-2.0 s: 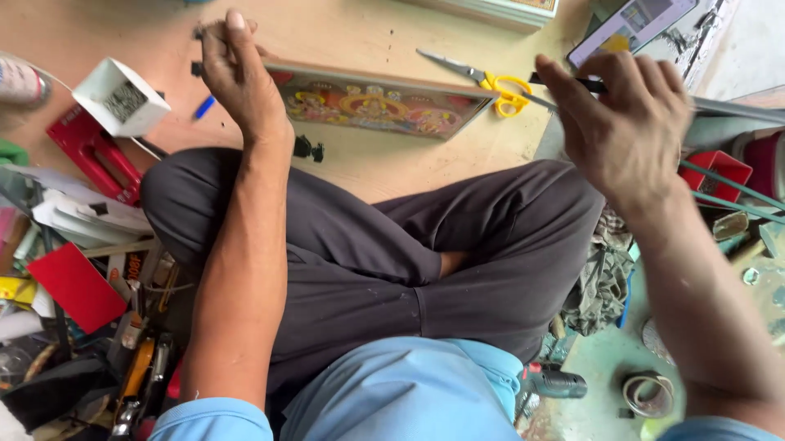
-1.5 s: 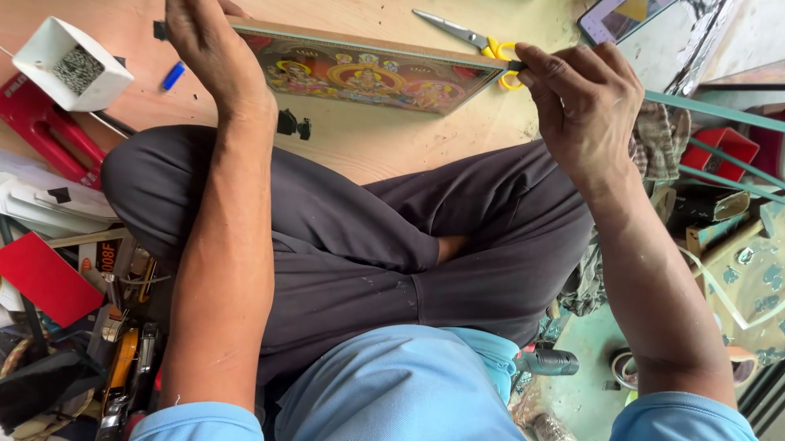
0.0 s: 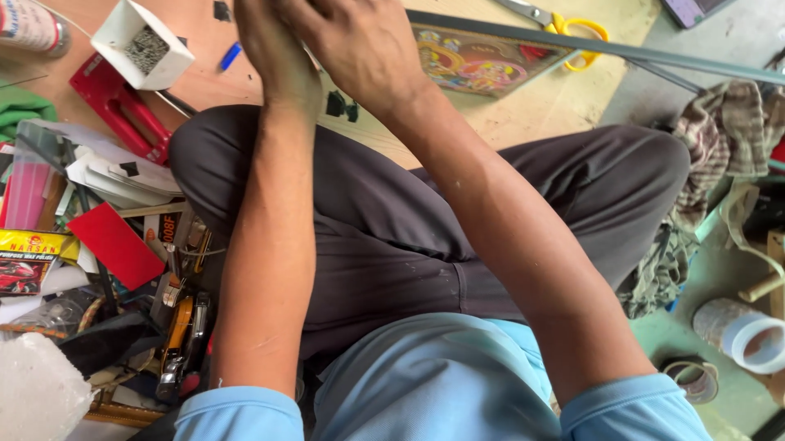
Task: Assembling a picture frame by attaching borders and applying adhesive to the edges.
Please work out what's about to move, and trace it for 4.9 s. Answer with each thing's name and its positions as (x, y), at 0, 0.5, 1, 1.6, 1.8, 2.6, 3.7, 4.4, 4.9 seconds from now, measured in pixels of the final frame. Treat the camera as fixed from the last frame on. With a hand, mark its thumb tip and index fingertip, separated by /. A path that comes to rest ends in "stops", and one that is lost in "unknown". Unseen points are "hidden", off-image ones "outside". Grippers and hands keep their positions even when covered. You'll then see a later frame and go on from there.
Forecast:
colourful deity picture panel: (460, 61) (465, 67) (466, 64) (454, 73) (454, 69) (423, 71) (420, 60) (401, 53) (400, 48)
black border strip: (564, 42) (534, 42) (559, 41) (539, 57) (547, 59) (525, 61) (538, 81) (555, 72) (534, 67)
yellow-handled scissors: (552, 23) (552, 23) (552, 23) (552, 23) (552, 23) (552, 23) (552, 23) (552, 23) (532, 40)
left hand: outside outside/(284, 2) outside outside/(291, 16) outside/(289, 31) outside (560, 67)/(592, 39) (557, 75)/(570, 65) (525, 70)/(537, 61)

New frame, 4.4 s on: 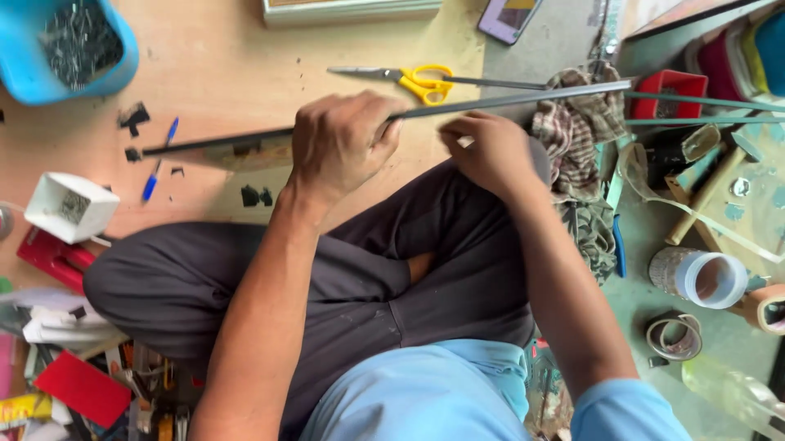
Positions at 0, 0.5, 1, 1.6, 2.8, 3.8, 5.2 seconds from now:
colourful deity picture panel: (264, 151) (255, 151) (243, 155) (235, 155) (230, 160) (227, 160) (237, 165)
black border strip: (392, 118) (370, 122) (366, 112) (362, 112) (380, 108) (237, 139) (243, 154)
yellow-handled scissors: (402, 77) (403, 86) (468, 75) (491, 51) (388, 162) (400, 151) (416, 102)
left hand: (397, 119)/(399, 109) (367, 126)/(368, 118) (368, 114)/(367, 107) (370, 113)/(367, 104) (365, 109)/(359, 109) (364, 118)/(357, 114) (359, 134)/(349, 104)
right hand: (445, 140)/(444, 132) (422, 105)/(425, 98) (451, 92)/(443, 94) (485, 67)/(472, 70) (389, 223)/(387, 187) (396, 202)/(398, 186) (353, 143)/(355, 126)

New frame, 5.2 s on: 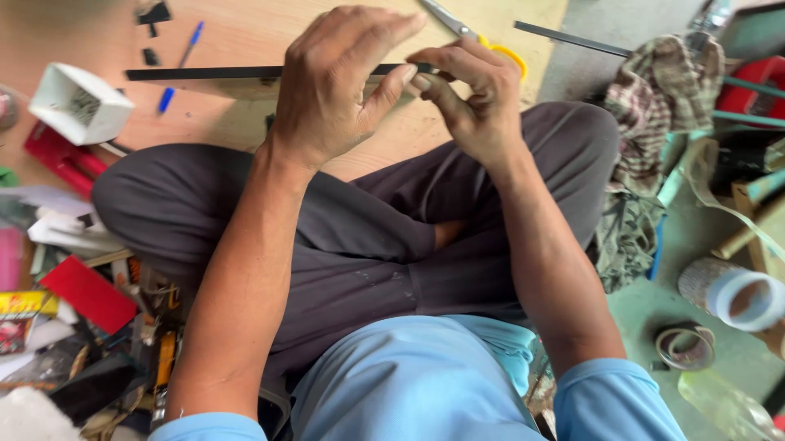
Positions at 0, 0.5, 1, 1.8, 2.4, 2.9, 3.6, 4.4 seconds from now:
colourful deity picture panel: (267, 85) (306, 87) (305, 91) (311, 102) (314, 97) (316, 101) (306, 99) (309, 97)
black border strip: (276, 72) (294, 76) (288, 83) (282, 92) (287, 88) (293, 93) (285, 92) (285, 88)
brown checked cloth: (660, 104) (660, 104) (660, 104) (660, 104) (743, 186) (593, 352) (594, 365) (594, 365)
grey-green rag: (626, 235) (626, 235) (626, 235) (626, 235) (626, 235) (626, 235) (594, 317) (599, 335)
left hand: (417, 70)/(414, 28) (300, 81)/(297, 67) (293, 87)/(294, 78) (272, 119)/(271, 100) (273, 114)/(266, 91) (295, 98)/(277, 88) (290, 111)/(285, 97) (282, 110)/(278, 92)
right hand: (407, 81)/(412, 59) (418, 76)/(421, 57) outside (660, 45)/(680, 27) outside (580, 345)/(567, 333) (615, 326)/(607, 315) (583, 281)/(573, 272)

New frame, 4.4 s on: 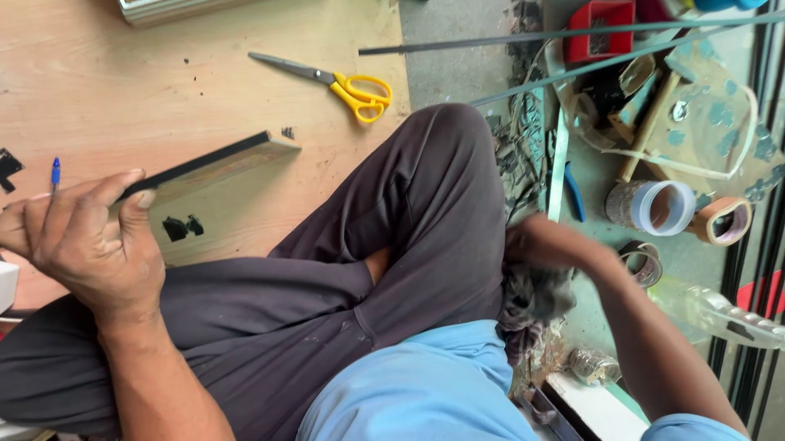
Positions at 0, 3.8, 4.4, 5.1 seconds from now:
grey-green rag: (540, 294) (494, 297) stops
left hand: (145, 209)/(136, 192) (172, 176)/(155, 168) (183, 177)/(157, 163) (174, 185)/(146, 170)

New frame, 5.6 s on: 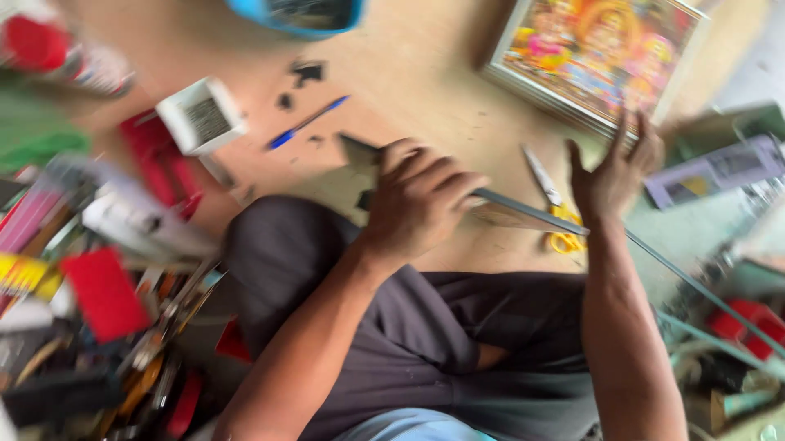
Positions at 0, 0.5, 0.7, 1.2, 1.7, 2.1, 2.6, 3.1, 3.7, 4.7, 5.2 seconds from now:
colourful deity picture panel: (485, 208) (467, 169) (446, 159) (479, 151) (470, 173) (463, 159) (456, 189) (468, 184) (507, 186) (550, 184) (567, 189)
black border strip: (472, 191) (498, 150) (467, 123) (506, 120) (482, 153) (484, 144) (458, 179) (470, 181) (484, 170) (530, 172) (541, 178)
yellow plastic phone stand: hidden hidden hidden hidden hidden hidden hidden hidden (672, 153) outside (753, 224)
left hand: (480, 201)/(486, 179) (509, 165)/(518, 146) (505, 147)/(502, 141) (506, 152)/(512, 135) (375, 167)/(357, 119) (65, 233)/(52, 253) (94, 260)/(86, 276) unknown

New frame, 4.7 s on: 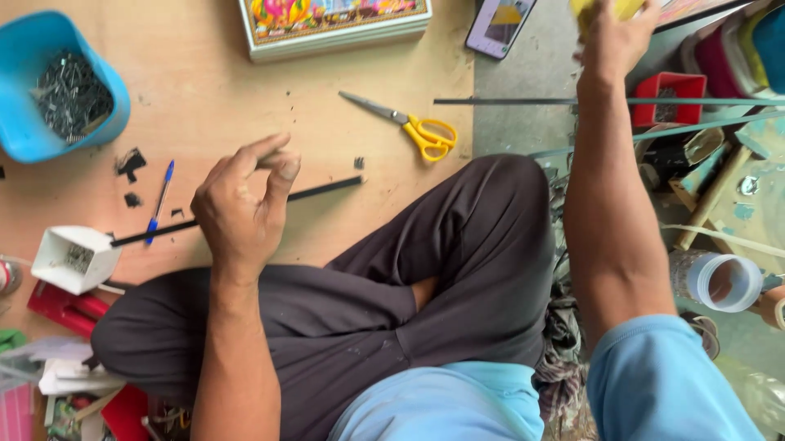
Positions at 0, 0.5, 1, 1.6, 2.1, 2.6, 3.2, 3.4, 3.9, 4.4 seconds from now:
colourful deity picture panel: (270, 200) (295, 187) (292, 183) (274, 195) (285, 188) (277, 192) (244, 204) (229, 217) (266, 205) (253, 211)
black border strip: (239, 211) (255, 204) (253, 203) (248, 212) (249, 213) (242, 212) (241, 204) (223, 210) (260, 196) (238, 212)
yellow plastic phone stand: (604, 10) (549, 25) hidden hidden (534, 35) stops
smartphone with lit screen: (502, 22) (502, 22) (505, 22) (508, 21) (527, 20) (550, 24) (519, 34) (519, 34) (519, 34) hidden
left hand: (297, 154)/(280, 136) (298, 147)/(283, 132) (302, 154)/(285, 136) (299, 160)/(283, 142) (299, 160)/(283, 145) (298, 163)/(283, 149) (284, 146)/(274, 122) (271, 148)/(258, 122) (255, 205)/(257, 189) (239, 223)/(241, 212)
right hand: outside (579, 26)/(579, 20) unknown

